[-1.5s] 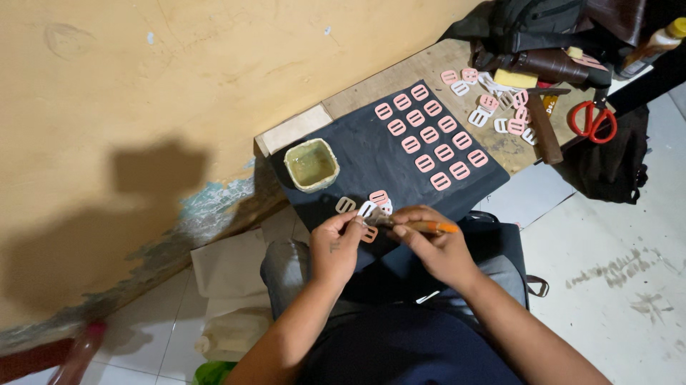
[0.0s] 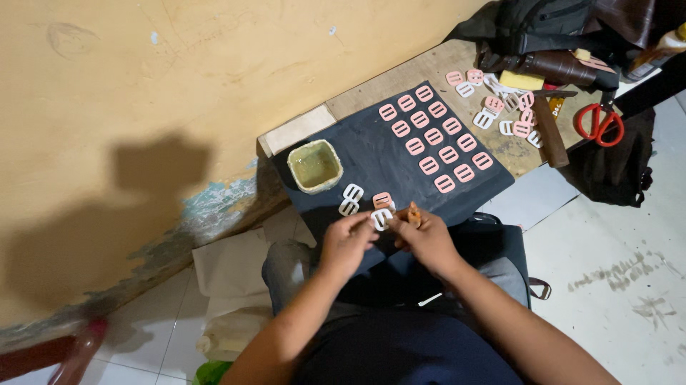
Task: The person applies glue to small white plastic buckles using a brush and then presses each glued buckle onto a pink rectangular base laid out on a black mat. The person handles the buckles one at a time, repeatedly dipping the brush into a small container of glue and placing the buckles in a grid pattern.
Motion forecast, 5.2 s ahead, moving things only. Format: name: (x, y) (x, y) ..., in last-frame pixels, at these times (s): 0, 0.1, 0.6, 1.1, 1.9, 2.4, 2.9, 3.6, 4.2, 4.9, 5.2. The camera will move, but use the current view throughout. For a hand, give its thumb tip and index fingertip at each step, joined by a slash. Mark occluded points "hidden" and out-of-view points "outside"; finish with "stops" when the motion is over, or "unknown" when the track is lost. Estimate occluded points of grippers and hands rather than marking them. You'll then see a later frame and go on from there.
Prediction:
orange-handled glue brush: (414, 216) (416, 212) (406, 222) (408, 233) (432, 201) (394, 207) (402, 216) (414, 210) (393, 191) (324, 153) (345, 163)
white and pink buckle: (382, 218) (380, 218) (370, 215) (370, 210) (371, 225) (372, 232) stops
white and pink buckle: hidden hidden hidden hidden (386, 214) (384, 212) (379, 219) (366, 215) (351, 212) (340, 229) (323, 217)
left hand: (369, 219)/(373, 216) (372, 224)/(376, 217) (367, 222)/(365, 214) (365, 220)/(366, 212) (363, 226)/(362, 222) (357, 232)/(358, 224) (375, 220)/(380, 216) (364, 219)/(363, 210) (347, 219)/(350, 211) (337, 234)/(338, 227) (319, 223)/(321, 217)
right hand: (393, 222)/(390, 222) (396, 217)/(392, 218) (400, 225)/(397, 217) (398, 240)/(391, 228) (415, 207)/(419, 207) (385, 218)/(399, 210) (391, 224)/(393, 221) (408, 215)/(405, 203) (389, 200)/(387, 189) (320, 163)/(317, 149) (341, 169)/(340, 155)

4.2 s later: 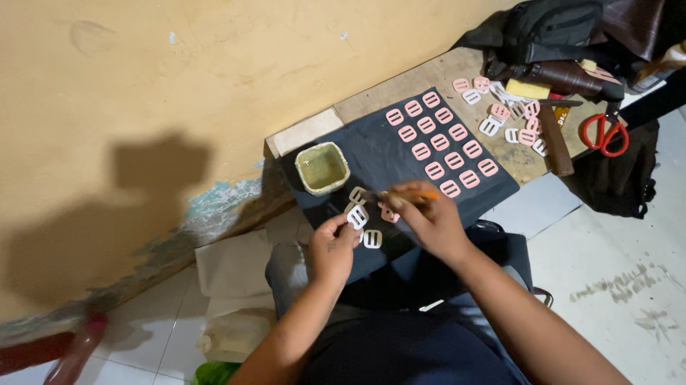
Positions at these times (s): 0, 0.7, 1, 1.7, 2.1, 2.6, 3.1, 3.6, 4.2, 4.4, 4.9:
orange-handled glue brush: (400, 196) (332, 156) (353, 166) (392, 211) (397, 215) (405, 232) (400, 206) (398, 227) (421, 212) (427, 213) (408, 243)
white and pink buckle: (357, 216) (345, 232) (329, 220) (350, 210) (358, 210) (362, 207) hidden hidden hidden hidden hidden
white and pink buckle: (390, 214) (390, 214) (390, 214) (390, 214) (390, 214) (390, 214) (389, 212) (384, 220) (380, 218) stops
left hand: (352, 222)/(356, 215) (342, 237)/(343, 230) (325, 225)/(326, 220) (345, 217)/(347, 209) (354, 219)/(357, 208) (354, 214)/(356, 208) (380, 228)/(384, 220) (373, 219)/(378, 217) (377, 222)/(374, 208) (371, 222)/(368, 209) (367, 218)/(364, 207)
right hand: (396, 205)/(393, 193) (327, 166)/(325, 152) (349, 172)/(347, 159) (383, 221)/(384, 211) (386, 225)/(386, 213) (397, 239)/(399, 232) (399, 218)/(401, 204) (394, 234)/(395, 222) (417, 211)/(409, 212) (419, 213)/(415, 207) (406, 249)/(401, 239)

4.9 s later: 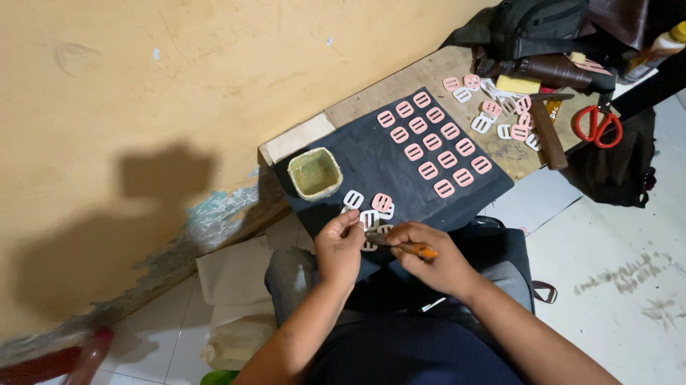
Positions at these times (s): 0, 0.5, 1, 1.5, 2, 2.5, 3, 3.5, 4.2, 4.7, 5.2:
orange-handled glue brush: (402, 246) (417, 226) (380, 205) (407, 189) (425, 199) (408, 211) (412, 221) (406, 192) (329, 163) (326, 155) (368, 202)
white and pink buckle: (382, 202) (382, 202) (388, 197) (394, 192) (388, 210) (367, 218) (357, 225) (350, 228) (326, 241) (317, 230) (320, 219)
white and pink buckle: (386, 211) (386, 211) (392, 203) (397, 196) (399, 199) (373, 223) (363, 223) (359, 227) (335, 239) (326, 227) (328, 215)
left hand: (361, 222)/(358, 211) (363, 223)/(362, 213) (352, 229)/(349, 217) (361, 216)/(359, 209) (388, 219)/(390, 205) (367, 222)/(371, 209) (363, 229)/(364, 222) (353, 231)/(355, 226) (332, 244)/(331, 235) (322, 234)/(320, 229) (325, 223)/(325, 219)
right hand: (400, 252)/(394, 242) (410, 232)/(406, 226) (382, 217)/(379, 198) (395, 201)/(403, 193) (402, 207)/(397, 207) (389, 215)/(395, 219) (401, 223)/(398, 214) (389, 199)/(390, 188) (322, 169)/(321, 158) (320, 164)/(324, 152) (364, 206)/(362, 199)

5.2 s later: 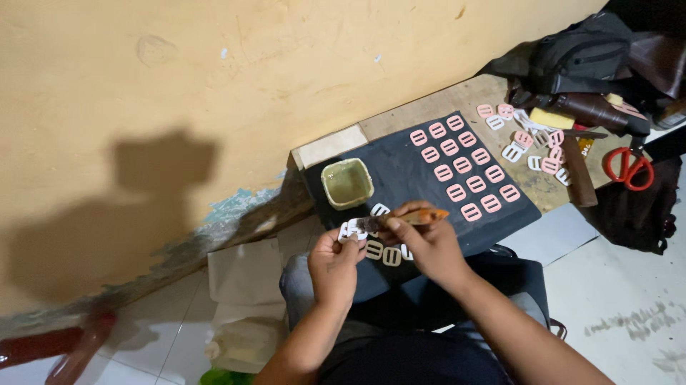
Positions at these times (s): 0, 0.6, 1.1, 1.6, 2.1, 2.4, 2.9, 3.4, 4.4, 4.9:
orange-handled glue brush: (403, 219) (401, 250) (410, 261) (434, 235) (457, 234) (464, 232) (443, 240) (436, 260) (443, 258) (475, 255)
white and pink buckle: (349, 230) (355, 230) (351, 230) (385, 246) (389, 255) (386, 250) (392, 243) (395, 236) (389, 238) (381, 232)
white and pink buckle: (358, 228) (364, 227) (361, 228) (399, 246) (435, 244) stops
left hand: (354, 235)/(354, 231) (357, 235)/(362, 226) (353, 235)/(355, 229) (390, 248)/(393, 246) (389, 257)/(390, 246) (384, 255)/(384, 245) (395, 246)/(398, 234) (389, 241)/(397, 228) (383, 240)/(389, 231) (373, 238)/(377, 228)
right hand: (398, 223)/(396, 216) (397, 263)/(393, 248) (402, 268)/(401, 259) (424, 244)/(418, 240) (449, 243)/(450, 237) (454, 234)/(458, 227) (437, 241)/(428, 238) (431, 269)/(423, 256) (436, 265)/(431, 251) (455, 255)/(450, 253)

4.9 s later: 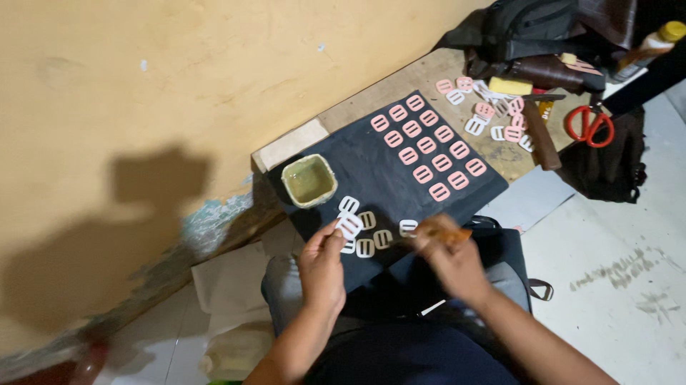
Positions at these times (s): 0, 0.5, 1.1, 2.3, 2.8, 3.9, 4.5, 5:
orange-handled glue brush: (442, 235) (513, 174) stops
white and pink buckle: (367, 220) (367, 220) (367, 220) (367, 220) (369, 212) (377, 197) (398, 192) (377, 156)
white and pink buckle: (349, 225) (347, 242) (353, 262) stops
left hand: (340, 232)/(343, 222) (340, 244)/(339, 238) (340, 261)/(339, 253) (364, 225)/(362, 212) (374, 221)/(371, 195) (383, 190)/(379, 194) (393, 198)/(394, 192) (381, 163)/(376, 158)
right hand: (420, 239)/(416, 237) (543, 168)/(531, 169) (526, 189)/(520, 201) (456, 232)/(486, 189) (455, 231)/(485, 186) (454, 231)/(483, 187) (458, 228)/(483, 188) (462, 226)/(484, 189)

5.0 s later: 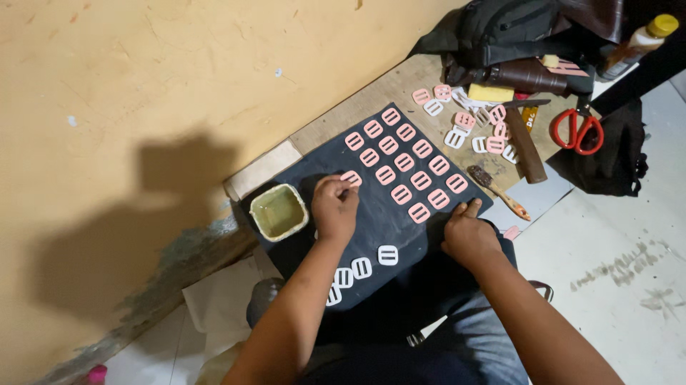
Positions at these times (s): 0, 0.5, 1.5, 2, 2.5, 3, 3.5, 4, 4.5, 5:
white and pink buckle: (361, 267) (361, 267) (361, 267) (361, 267) (361, 267) (361, 267) (361, 267) (365, 268) (356, 214) (357, 188)
white and pink buckle: (350, 179) (333, 151) stops
left hand: (355, 187)/(349, 182) (336, 155)/(324, 147) (337, 157)/(327, 149) (337, 156)/(332, 151) (337, 158)/(333, 152) (337, 159)/(336, 153) (351, 175)/(348, 161) (374, 280)/(373, 251) (362, 223)/(348, 204) (362, 195)/(355, 183)

